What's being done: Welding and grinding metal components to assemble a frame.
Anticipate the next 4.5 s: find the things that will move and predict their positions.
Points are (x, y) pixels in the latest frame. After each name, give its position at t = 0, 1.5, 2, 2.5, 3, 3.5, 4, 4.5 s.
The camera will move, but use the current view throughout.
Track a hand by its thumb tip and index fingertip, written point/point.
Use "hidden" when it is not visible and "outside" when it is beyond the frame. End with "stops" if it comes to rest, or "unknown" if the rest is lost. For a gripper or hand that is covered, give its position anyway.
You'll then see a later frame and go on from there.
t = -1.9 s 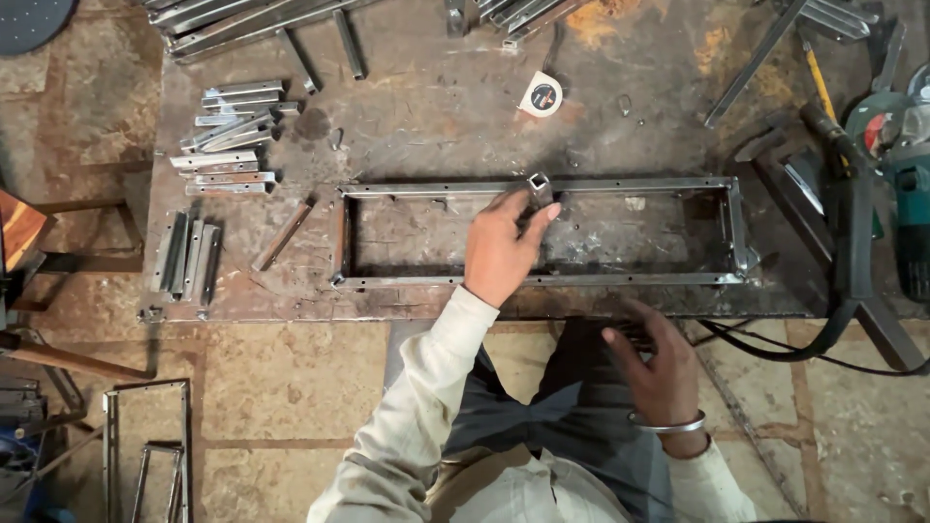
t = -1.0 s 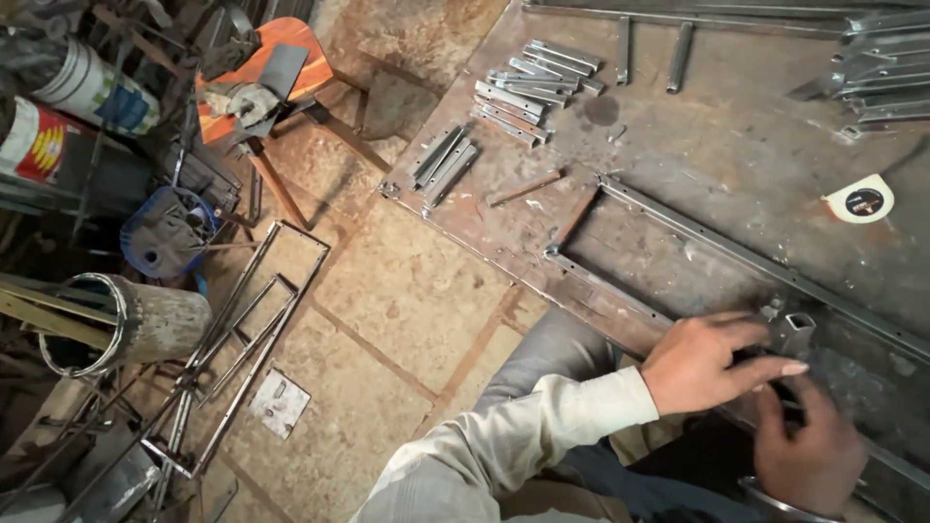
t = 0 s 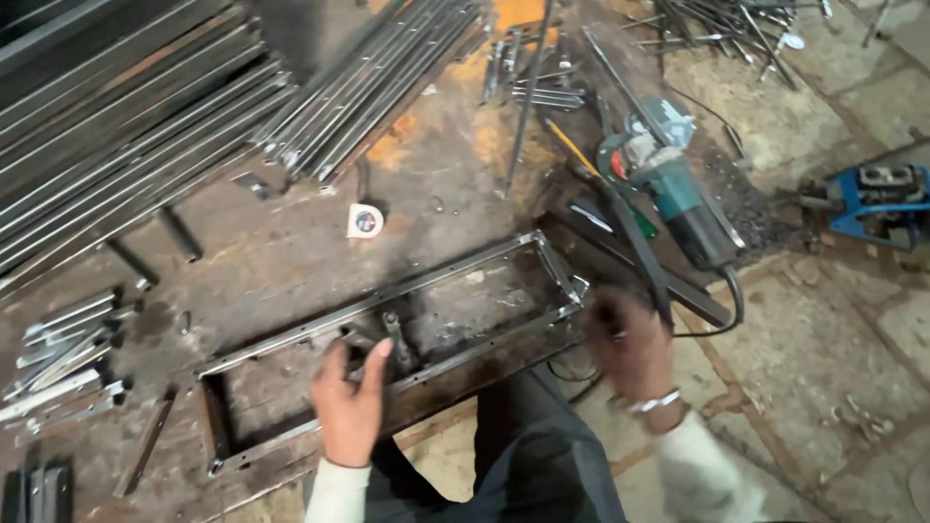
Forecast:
short square steel tube with holes: (357, 353) (328, 328) (337, 324) (345, 325) (346, 327) (351, 328) stops
teal angle grinder: (668, 186) (668, 186) (648, 195) (630, 204) (441, 251) (428, 288) (405, 303) (406, 301)
left hand: (384, 345)/(363, 355) (339, 326)/(325, 336) (349, 330)/(336, 339) (352, 334)/(335, 326) (350, 335)/(334, 332) (359, 340)/(346, 324) (355, 352)/(345, 327) (360, 351)/(346, 333)

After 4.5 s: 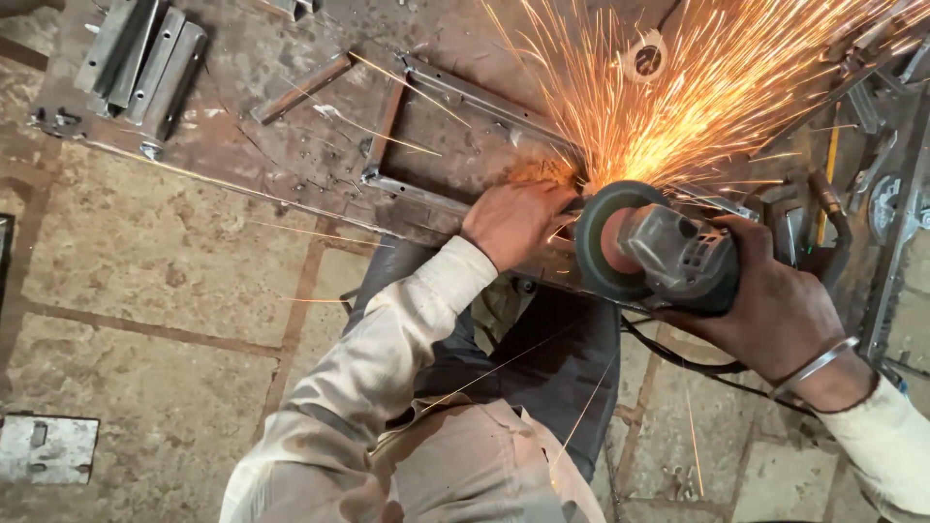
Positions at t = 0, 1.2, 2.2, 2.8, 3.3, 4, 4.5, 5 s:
teal angle grinder: (676, 256) (703, 255) (736, 225) (710, 216) (718, 203) (712, 205) (704, 215) (733, 229)
left hand: (557, 223)/(566, 199) (563, 238)/(576, 197) (578, 223)/(577, 194) stops
right hand: (660, 313)/(733, 214) (675, 320)/(748, 221) (697, 292)/(795, 204) (661, 280)/(736, 191) (660, 268)/(746, 172) (655, 267)/(741, 184) (647, 275)/(731, 188) (664, 284)/(766, 214)

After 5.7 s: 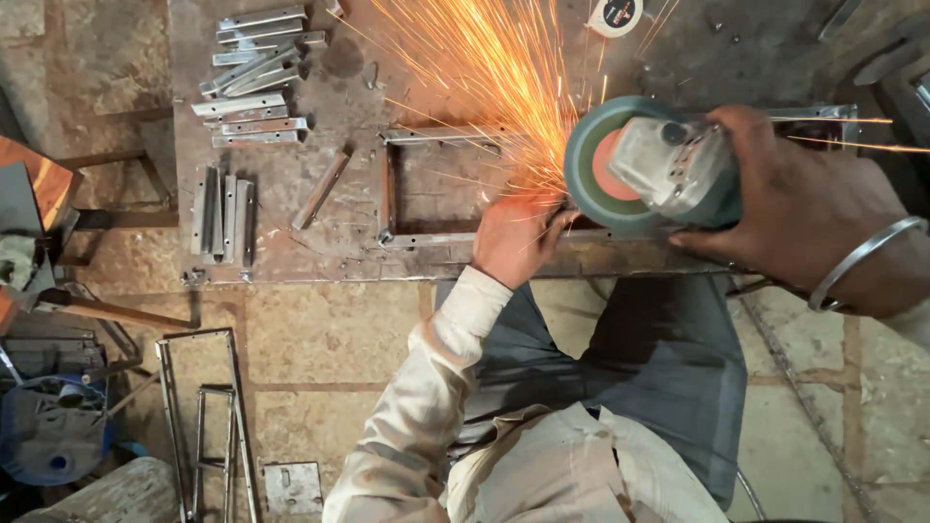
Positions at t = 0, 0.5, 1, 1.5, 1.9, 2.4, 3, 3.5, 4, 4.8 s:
short square steel tube with holes: hidden hidden (563, 192) (582, 204) (575, 202) (582, 219) (585, 227) (591, 230) (588, 235) (573, 251)
teal angle grinder: (670, 170) (672, 178) (757, 170) (720, 198) (735, 210) (766, 223) (738, 222) (790, 243) (748, 251) (724, 264)
left hand: (569, 217)/(566, 195) (573, 220)/(563, 196) (570, 215)/(550, 199) (580, 227)/(560, 222) (564, 215)/(564, 229) (559, 210)/(585, 227) (570, 214)/(588, 239) (579, 224)/(589, 240) (576, 236)/(578, 253) (566, 248)/(575, 247)
right hand: (675, 246)/(719, 116) (682, 252)/(727, 125) (729, 247)/(828, 127) (692, 265)/(788, 154) (704, 276)/(806, 173) (718, 290)/(829, 191) (699, 289)/(809, 187) (736, 298)/(843, 216) (723, 314)/(814, 221) (697, 326)/(772, 228)

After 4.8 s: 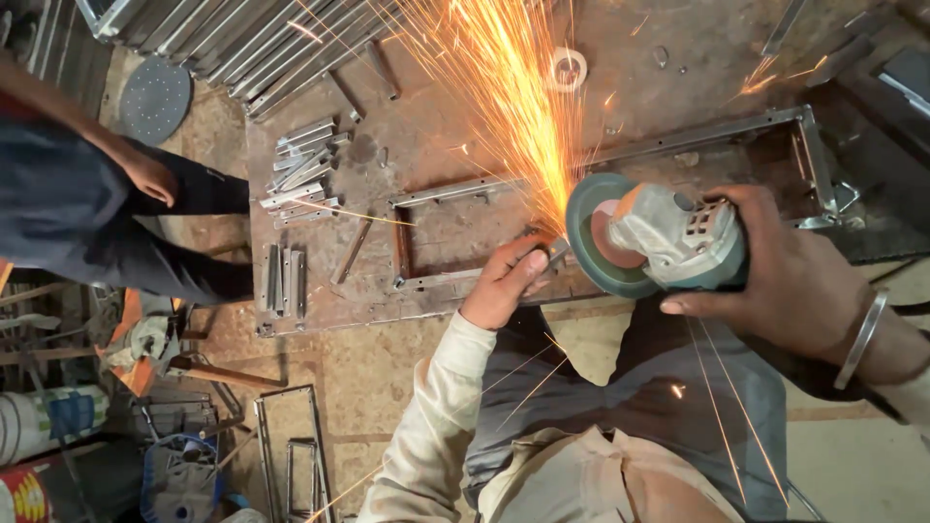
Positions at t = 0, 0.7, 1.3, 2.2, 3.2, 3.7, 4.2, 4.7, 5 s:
short square steel tube with holes: (551, 257) (551, 257) (548, 257) (562, 270) (539, 251) (507, 237) (518, 229) (537, 230) (533, 220)
teal angle grinder: (679, 240) (688, 226) (662, 228) (659, 215) (697, 210) hidden hidden hidden hidden
left hand: (540, 257)/(554, 252) (538, 263)/(552, 269) (533, 256)/(553, 272) (552, 261)/(569, 266) (519, 250)/(538, 246) (501, 246)/(508, 230) (505, 236)/(515, 228) (502, 252)/(509, 231) (447, 294)/(451, 272)
right hand: (665, 307)/(720, 193) (688, 300)/(745, 185) (665, 302)/(719, 177) (659, 286)/(705, 166) (699, 285)/(762, 173) unknown

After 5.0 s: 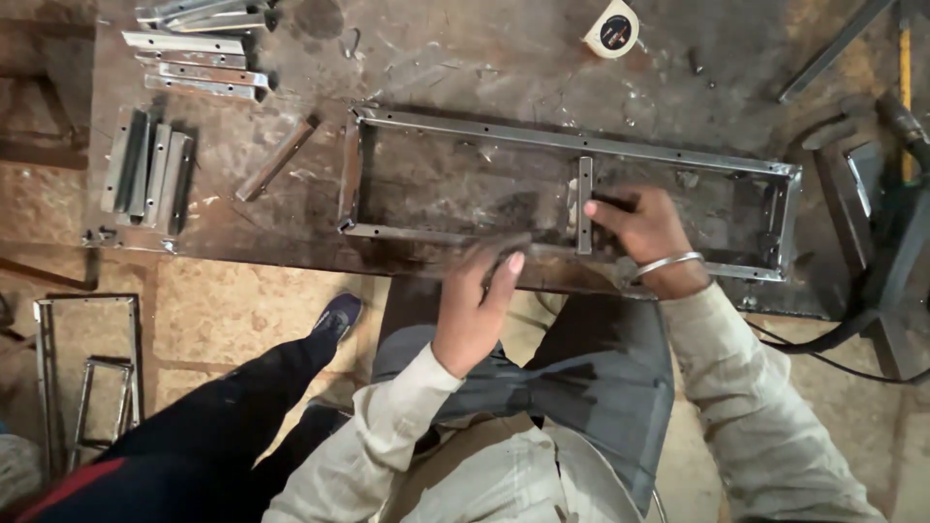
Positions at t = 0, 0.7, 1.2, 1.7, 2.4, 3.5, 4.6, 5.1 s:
short square steel tube with holes: (586, 205) (582, 185) (578, 178) (580, 176) (582, 172) (617, 213) (597, 197) (595, 191)
left hand: (517, 259)/(522, 233) (550, 241)/(542, 219) (589, 223)/(542, 211) (584, 219)/(551, 199) (580, 227)/(552, 203) (614, 265)/(592, 231) (610, 213)/(573, 212) (603, 207)/(570, 204)
right hand: (590, 208)/(590, 210) (586, 186)/(587, 184) (582, 190)/(588, 191) (578, 189)/(584, 193) (581, 179)/(588, 188) (823, 291)/(847, 285) (607, 180)/(675, 83) (600, 160)/(647, 41)

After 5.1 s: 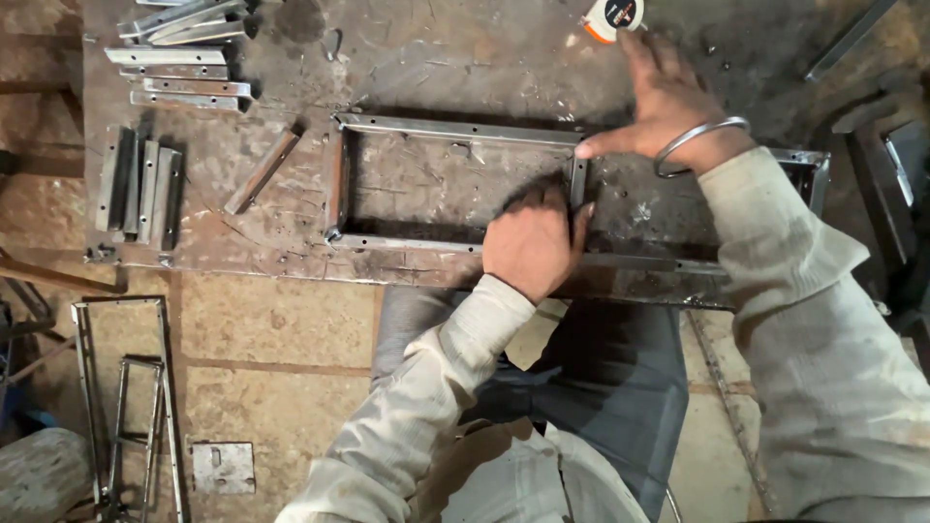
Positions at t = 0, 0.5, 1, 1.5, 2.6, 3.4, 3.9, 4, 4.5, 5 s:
short square steel tube with holes: (578, 192) (574, 197) (591, 218) (562, 219) (575, 215) (562, 206) (562, 204) (563, 206) stops
black welding torch: outside outside outside outside (784, 247) (707, 221) (706, 219) (704, 220) (710, 220) (702, 221)
white and orange tape measure: (615, 15) (601, 41) stops
left hand: (588, 208)/(554, 205) (584, 210)/(553, 216) (566, 192)/(532, 202) (575, 229)/(533, 231) (555, 204)/(537, 143) (581, 263)/(564, 210) (583, 262)/(561, 205) (583, 261)/(561, 205) (564, 223)/(498, 138) (571, 225)/(497, 136)
right hand: (585, 155)/(631, 24) (625, 127)/(700, 52) unknown

